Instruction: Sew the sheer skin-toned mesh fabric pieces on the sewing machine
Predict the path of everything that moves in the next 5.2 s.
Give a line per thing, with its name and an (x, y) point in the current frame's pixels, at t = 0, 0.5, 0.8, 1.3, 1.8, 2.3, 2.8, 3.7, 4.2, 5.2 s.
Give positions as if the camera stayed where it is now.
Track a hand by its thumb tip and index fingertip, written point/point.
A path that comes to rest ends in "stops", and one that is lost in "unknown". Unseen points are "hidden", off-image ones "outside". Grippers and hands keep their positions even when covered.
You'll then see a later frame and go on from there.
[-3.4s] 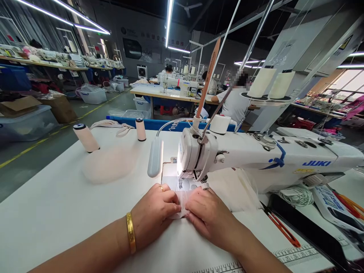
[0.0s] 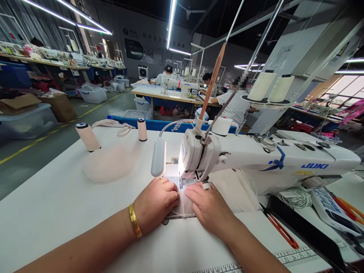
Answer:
sheer skin-toned mesh piece: (183, 199) (183, 203) (182, 199) (181, 188) (179, 185) (158, 212) (166, 217) (177, 211) (176, 213) (180, 208)
left hand: (178, 195)/(178, 201) (176, 209)/(181, 220) (175, 202)/(182, 210) (177, 190)/(181, 195) (173, 192)/(175, 186) (159, 194)/(159, 193) (163, 203)/(163, 203) (180, 196)/(176, 205) (179, 199)/(174, 207) (181, 200)/(179, 206)
right hand: (200, 202)/(187, 200) (195, 209)/(186, 215) (194, 204)/(183, 206) (196, 196)/(183, 190) (196, 194)/(183, 190) (172, 221)/(161, 216) (184, 216)/(175, 223) (184, 202)/(185, 204) (185, 202)/(186, 209) (186, 198)/(186, 204)

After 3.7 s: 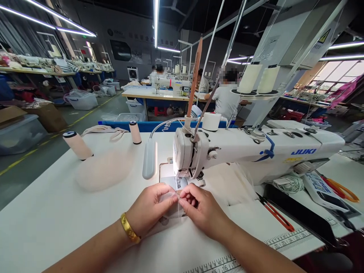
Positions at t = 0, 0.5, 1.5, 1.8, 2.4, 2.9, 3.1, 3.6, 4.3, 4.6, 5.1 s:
sheer skin-toned mesh piece: (175, 211) (174, 213) (178, 208) (177, 208) (176, 210) (178, 212) (176, 215) (178, 211) (177, 203) stops
left hand: (177, 196)/(174, 205) (176, 199)/(172, 207) (179, 200)/(177, 206) (180, 200)/(176, 206) (181, 202)/(180, 199) (178, 200)/(173, 207) (174, 198)/(174, 196) (176, 199)/(175, 210) (174, 192)/(177, 198) (175, 191)/(176, 197) (172, 213)/(170, 213)
right hand: (182, 201)/(182, 203) (183, 201)/(184, 208) (183, 197)/(184, 202) (184, 199)/(184, 205) (183, 200)/(185, 206) (184, 198)/(185, 205) (185, 197)/(186, 203) (186, 197)/(182, 204) (188, 194)/(180, 194) (188, 194)/(181, 194) (183, 203)/(180, 204)

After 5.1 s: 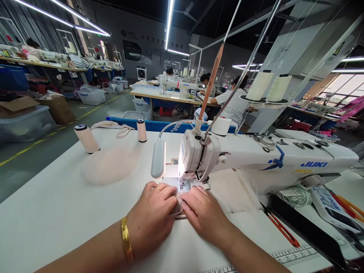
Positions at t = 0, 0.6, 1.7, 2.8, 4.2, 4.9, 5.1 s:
sheer skin-toned mesh piece: (179, 206) (180, 193) (181, 200) (180, 192) (188, 195) (184, 199) (184, 198)
left hand: (174, 214)/(172, 214) (172, 194)/(182, 195) (171, 199)/(181, 206) (175, 189)/(178, 198) (177, 208)/(184, 204) (179, 207)/(185, 209) (179, 206)/(185, 208)
right hand: (186, 205)/(183, 206) (189, 191)/(187, 199) (191, 201)/(186, 205) (191, 194)/(185, 193) (199, 195)/(190, 195) (199, 208)/(191, 212) (198, 207)/(190, 211)

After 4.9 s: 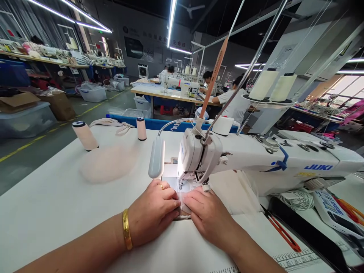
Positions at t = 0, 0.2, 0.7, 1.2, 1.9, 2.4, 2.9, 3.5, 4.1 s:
sheer skin-toned mesh piece: (183, 199) (182, 199) (183, 198) (181, 189) (176, 182) (172, 180) (126, 206) (87, 188) (103, 169)
left hand: (177, 208)/(184, 210) (177, 207)/(184, 209) (178, 205)/(184, 208) (177, 197)/(180, 202) (173, 177)/(174, 180) (179, 161)/(177, 158) unknown
right hand: (198, 208)/(189, 213) (197, 207)/(189, 212) (198, 204)/(189, 209) (196, 202)/(184, 205) (196, 198)/(182, 194) (196, 198)/(182, 193) (161, 230)/(140, 218) (104, 172)/(111, 181) (114, 147)/(115, 154)

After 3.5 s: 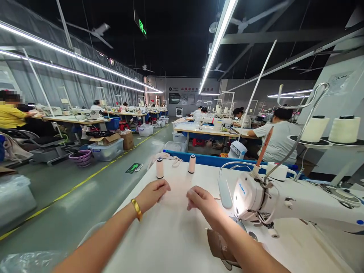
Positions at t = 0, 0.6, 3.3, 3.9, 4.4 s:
sheer skin-toned mesh piece: (177, 202) (175, 190) hidden hidden hidden
sheer skin-toned mesh piece: hidden hidden outside (256, 264) (252, 257)
left hand: (170, 185)/(169, 192) (171, 180)/(172, 174) outside/(263, 264) (259, 264)/(242, 258) unknown
right hand: (188, 193)/(190, 200) (181, 174)/(183, 180) outside outside/(252, 270) (265, 263)/(254, 262)

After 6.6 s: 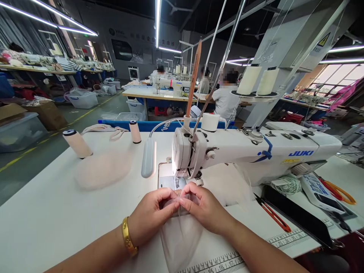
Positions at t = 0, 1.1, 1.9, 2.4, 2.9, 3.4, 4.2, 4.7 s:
left hand: (183, 202)/(176, 211) (183, 204)/(173, 205) (180, 200)/(173, 202) (182, 200)/(178, 199) (182, 200)/(178, 200) (182, 201)/(177, 206) (181, 204)/(174, 207) (183, 203)/(179, 201)

